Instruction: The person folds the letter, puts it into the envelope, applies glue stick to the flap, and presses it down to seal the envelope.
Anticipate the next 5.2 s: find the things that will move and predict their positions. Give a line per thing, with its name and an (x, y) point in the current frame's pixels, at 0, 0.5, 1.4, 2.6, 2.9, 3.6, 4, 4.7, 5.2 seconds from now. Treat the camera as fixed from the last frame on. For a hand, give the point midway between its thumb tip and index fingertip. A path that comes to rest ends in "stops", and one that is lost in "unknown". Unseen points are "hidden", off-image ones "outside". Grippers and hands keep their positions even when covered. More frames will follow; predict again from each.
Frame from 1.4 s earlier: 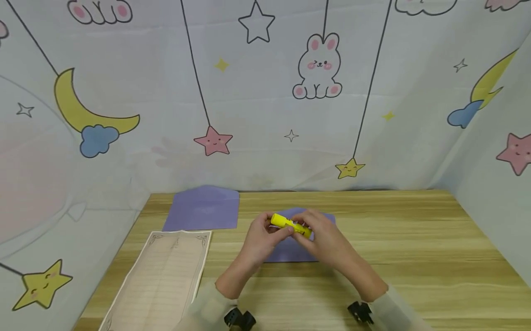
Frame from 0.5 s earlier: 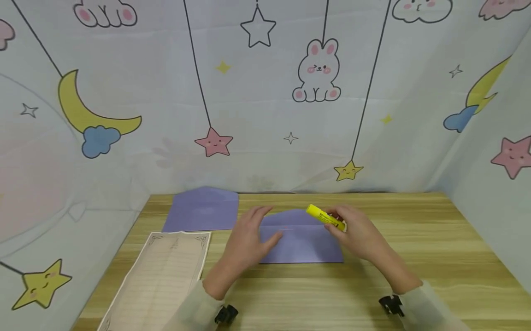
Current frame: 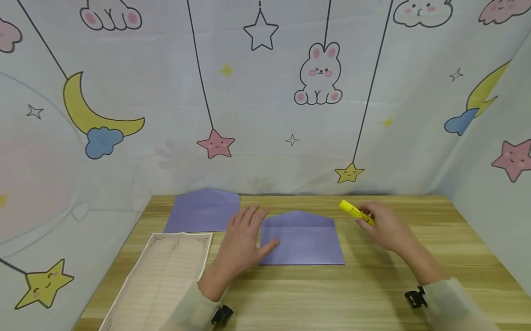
yellow glue stick: (358, 213) (377, 213) (381, 216) stops
left hand: (270, 224) (269, 225) (269, 225) (264, 219) (266, 215) (266, 218) (266, 221) (265, 230) (269, 239)
right hand: (349, 215) (370, 216) (377, 219) (346, 212) (325, 215) (317, 219) (320, 223) (320, 233) (308, 237)

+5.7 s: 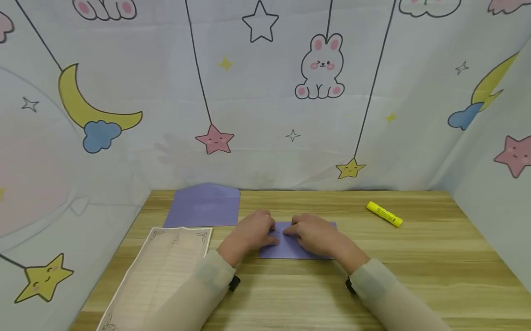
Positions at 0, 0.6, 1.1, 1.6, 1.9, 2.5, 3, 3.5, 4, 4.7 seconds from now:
purple envelope: (295, 242) (299, 241) (301, 241) (303, 241) (301, 241) (300, 241) (299, 241) (299, 231) (299, 213) (301, 206)
left hand: (271, 236) (279, 240) (287, 243) (293, 243) (292, 244) (281, 244) (268, 249) (263, 240) (267, 222) (267, 214)
right hand: (285, 233) (304, 242) (307, 242) (306, 243) (304, 245) (311, 244) (320, 249) (327, 242) (324, 223) (323, 215)

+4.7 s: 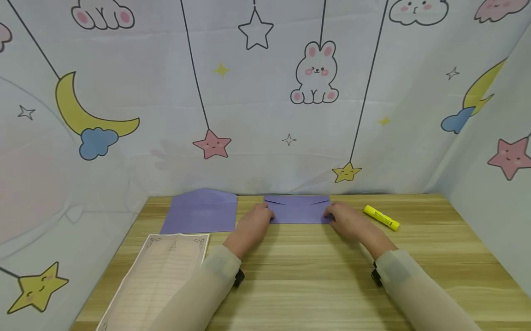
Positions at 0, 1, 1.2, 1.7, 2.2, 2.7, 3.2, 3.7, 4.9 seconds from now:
cream letter paper with decorative border: (158, 282) (158, 282) (158, 282) (176, 280) (179, 277) (179, 275) (216, 263) (269, 245) (297, 230)
left hand: (265, 219) (203, 221) (175, 228) (155, 251) (151, 252) (145, 239) (180, 218) (235, 208) (267, 220)
right hand: (320, 219) (320, 224) (318, 229) (317, 232) (318, 233) (319, 232) (319, 225) (307, 217) (317, 208)

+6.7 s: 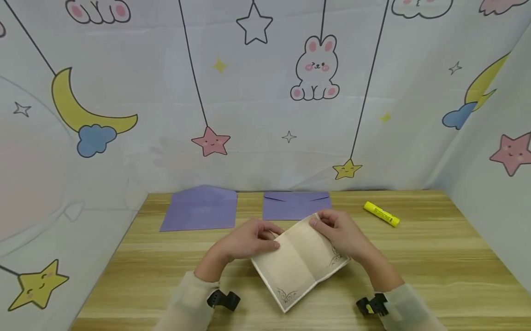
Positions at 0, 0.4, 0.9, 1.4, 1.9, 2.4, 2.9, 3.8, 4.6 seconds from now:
cream letter paper with decorative border: (300, 260) (296, 267) (293, 233) (297, 229) (291, 231) (287, 228) (294, 236) (305, 233) (296, 244)
left hand: (277, 239) (281, 241) (270, 225) (271, 226) (263, 215) (263, 216) (282, 222) (278, 232) (288, 227)
right hand: (305, 222) (302, 225) (311, 213) (315, 212) (309, 222) (306, 225) (295, 220) (305, 219) (290, 227)

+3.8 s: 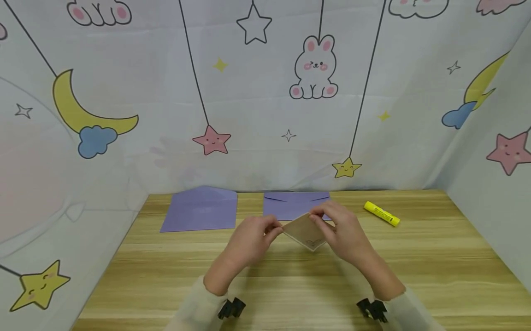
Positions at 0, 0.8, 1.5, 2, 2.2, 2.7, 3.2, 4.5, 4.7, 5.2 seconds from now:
purple envelope: (201, 211) (201, 211) (201, 211) (201, 211) (201, 211) (201, 211) (201, 211) (206, 209) (210, 215) (237, 242)
cream letter paper with decorative border: (305, 232) (296, 243) (283, 225) (280, 212) (280, 203) (296, 213) (300, 212) stops
left hand: (279, 231) (288, 226) (266, 205) (251, 199) (252, 202) (272, 217) (269, 212) (185, 210) (188, 214) (212, 233)
right hand: (305, 217) (290, 226) (304, 218) (311, 203) (305, 207) (303, 212) (308, 209) stops

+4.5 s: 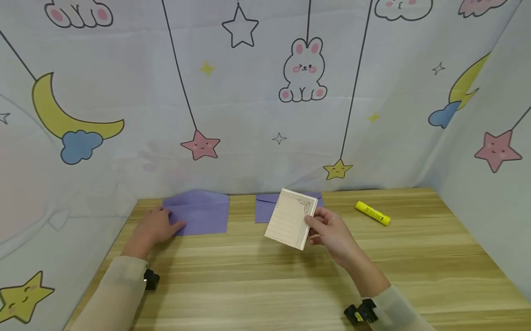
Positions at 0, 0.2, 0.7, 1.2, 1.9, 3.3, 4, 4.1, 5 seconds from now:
purple envelope: (197, 215) (201, 221) (229, 249) (230, 257) (229, 251) (273, 234) (275, 238) (275, 238) (280, 227)
cream letter paper with decorative border: (291, 219) (291, 219) (292, 220) (293, 223) (293, 222) (308, 208) (301, 227) (300, 228) (305, 224)
left hand: (175, 216) (178, 221) (204, 241) (200, 252) (198, 236) (247, 202) (251, 204) (251, 204) (259, 205)
right hand: (300, 215) (300, 215) (300, 216) (300, 218) (301, 217) (315, 206) (306, 222) (305, 224) (304, 217)

